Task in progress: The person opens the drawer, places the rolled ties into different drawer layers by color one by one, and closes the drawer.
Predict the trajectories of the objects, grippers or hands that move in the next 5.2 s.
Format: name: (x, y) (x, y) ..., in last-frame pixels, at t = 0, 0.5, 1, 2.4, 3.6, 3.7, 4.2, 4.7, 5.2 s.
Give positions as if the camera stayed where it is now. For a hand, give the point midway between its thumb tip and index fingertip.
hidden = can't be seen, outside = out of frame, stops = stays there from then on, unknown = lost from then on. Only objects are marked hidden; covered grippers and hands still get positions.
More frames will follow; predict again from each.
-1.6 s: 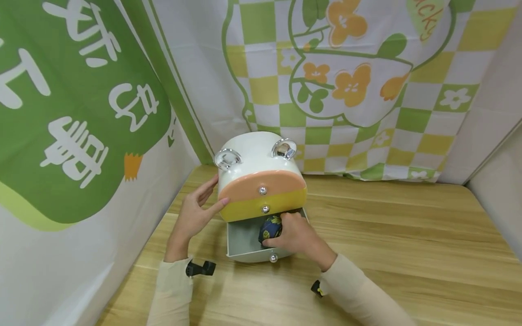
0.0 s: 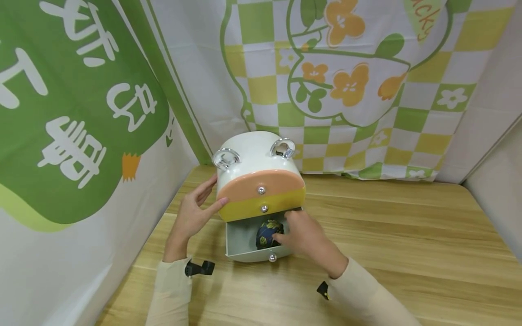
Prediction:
rolled navy tie with yellow pattern: (268, 235) (269, 234) (269, 234) (269, 234) (266, 225) (266, 224) (265, 220) hidden hidden
pale green drawer with silver knob: (257, 250) (257, 250) (257, 250) (262, 250) (261, 239) (261, 238) (260, 231) (260, 227) (260, 224)
right hand: (272, 233) (276, 241) (275, 253) (266, 264) (262, 248) (261, 247) (261, 241) (260, 236) (259, 232)

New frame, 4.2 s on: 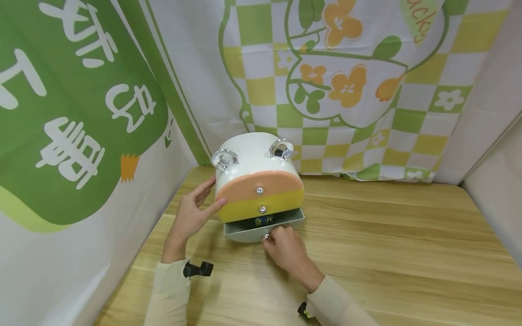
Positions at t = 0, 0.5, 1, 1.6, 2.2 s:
right hand: (259, 242) (259, 237) (258, 233) stops

